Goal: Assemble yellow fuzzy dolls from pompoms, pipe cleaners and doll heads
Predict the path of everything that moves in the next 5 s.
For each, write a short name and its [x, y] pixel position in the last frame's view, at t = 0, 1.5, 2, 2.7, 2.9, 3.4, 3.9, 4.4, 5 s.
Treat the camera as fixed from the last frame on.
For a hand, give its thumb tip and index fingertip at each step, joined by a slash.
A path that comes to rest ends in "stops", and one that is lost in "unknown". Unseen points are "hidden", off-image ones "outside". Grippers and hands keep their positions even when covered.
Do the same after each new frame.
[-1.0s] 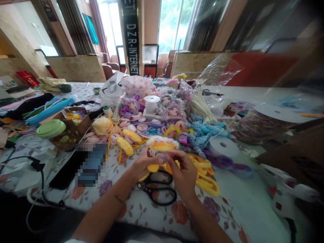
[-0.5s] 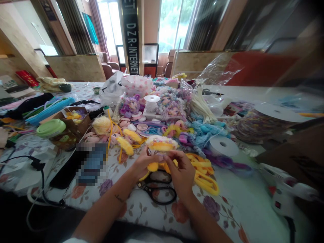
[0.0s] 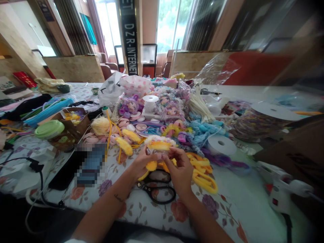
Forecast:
doll head with blond curls and yellow trim: [159, 144] [159, 144] [159, 144] [160, 144] [160, 144] [158, 144] [160, 144] [162, 141] [165, 138]
left hand: [162, 156]/[160, 144] [160, 153]/[157, 141] [160, 154]/[158, 143] [161, 154]/[159, 142] [161, 153]/[159, 141] [161, 154]/[158, 144] [162, 165]/[162, 150] [158, 156]/[162, 144] [164, 158]/[162, 137]
right hand: [165, 155]/[170, 149] [162, 153]/[161, 143] [163, 152]/[162, 142] [163, 152]/[163, 145] [163, 153]/[163, 144] [163, 153]/[170, 146] [163, 159]/[168, 146] [167, 152]/[170, 140] [168, 151]/[174, 139]

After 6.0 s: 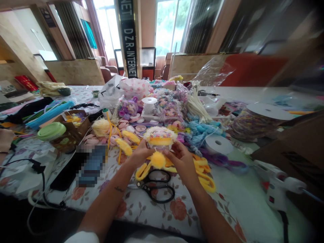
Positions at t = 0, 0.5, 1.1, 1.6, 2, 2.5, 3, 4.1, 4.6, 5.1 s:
doll head with blond curls and yellow trim: [160, 138] [161, 138] [160, 138] [159, 137] [158, 129] [160, 117] [160, 120] [161, 124] [155, 117] [157, 121]
small bow with two yellow pompoms: [159, 158] [159, 160] [159, 160] [160, 160] [159, 153] [154, 135] [153, 139] [159, 144] [160, 145] [157, 147]
right hand: [164, 149]/[167, 139] [165, 149]/[167, 139] [164, 149]/[166, 140] [166, 150]/[168, 140] [172, 149]/[171, 142] [168, 150]/[167, 147] [171, 135]/[172, 125] [168, 129]/[170, 121] [178, 135]/[175, 127] [167, 138]/[166, 125]

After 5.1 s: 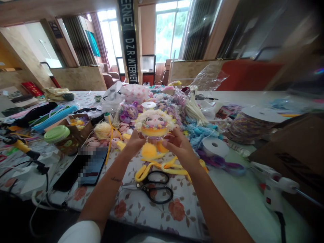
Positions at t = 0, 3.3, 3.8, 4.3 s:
doll head with blond curls and yellow trim: [154, 124] [162, 117] [161, 117] [164, 118]
small bow with two yellow pompoms: [154, 147] [161, 139] [161, 136] [167, 142]
left hand: [158, 137]/[157, 126] [154, 132]/[149, 120] [155, 128]/[152, 117] [161, 133]/[159, 119]
right hand: [164, 139]/[163, 127] [176, 130]/[174, 121] [173, 128]/[173, 121] [173, 130]/[172, 127]

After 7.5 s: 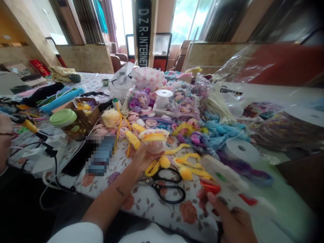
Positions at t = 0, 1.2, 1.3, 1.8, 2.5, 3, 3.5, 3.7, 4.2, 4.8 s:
doll head with blond curls and yellow trim: [154, 140] [169, 151] [169, 151] [155, 137] [157, 138] stops
white hot glue gun: [230, 184] [222, 169] [223, 169] [190, 175] [181, 174] [182, 174] [182, 174] [183, 174] [186, 175] [190, 176]
left hand: [155, 143]/[155, 142] [165, 153]/[173, 149] [163, 149]/[172, 147] [149, 136]/[154, 133] [153, 139]/[154, 132] [155, 140]/[154, 132] [155, 140]/[154, 132] [155, 140]/[153, 132] [155, 140]/[155, 133] [154, 140]/[155, 136]
right hand: [203, 189]/[206, 200] [197, 165]/[191, 164] [198, 165]/[191, 164] [177, 179]/[171, 180] [170, 179]/[166, 182] [170, 180]/[167, 186] [171, 179]/[167, 185] [170, 179]/[167, 187] [173, 179]/[171, 189] [176, 178]/[174, 188]

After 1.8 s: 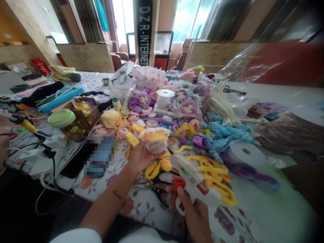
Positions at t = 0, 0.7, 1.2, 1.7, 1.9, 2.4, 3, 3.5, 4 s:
white hot glue gun: [192, 181] [183, 179] [184, 179] [184, 179] [185, 179] [189, 181] [193, 182] [187, 181] [184, 180]
left hand: [149, 138]/[154, 135] [154, 141]/[155, 134] [155, 142]/[155, 134] stops
right hand: [179, 185]/[173, 184] [171, 184]/[167, 187] [171, 184]/[167, 190] [172, 184]/[168, 190] [171, 183]/[168, 192] [175, 184]/[172, 194] [178, 183]/[175, 193] [172, 186]/[170, 196] [172, 186]/[168, 195]

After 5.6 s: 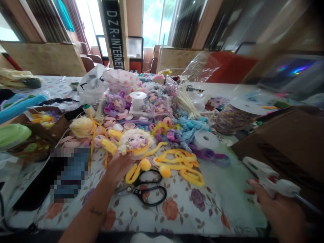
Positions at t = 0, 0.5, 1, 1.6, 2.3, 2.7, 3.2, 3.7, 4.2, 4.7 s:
doll head with blond curls and yellow trim: [136, 142] [137, 145] [134, 142] [130, 141] [129, 141] [130, 141] [132, 140] [134, 142] [129, 141] [131, 142]
white hot glue gun: [268, 181] [262, 177] [252, 172] stops
left hand: [133, 151]/[132, 139] [132, 157]/[130, 141] [128, 144]/[132, 138] [124, 142]/[127, 137] [125, 142]/[129, 136] [125, 143]/[129, 138] [124, 141]/[131, 136] [128, 144]/[134, 137] [120, 141]/[126, 134] [125, 144]/[131, 139]

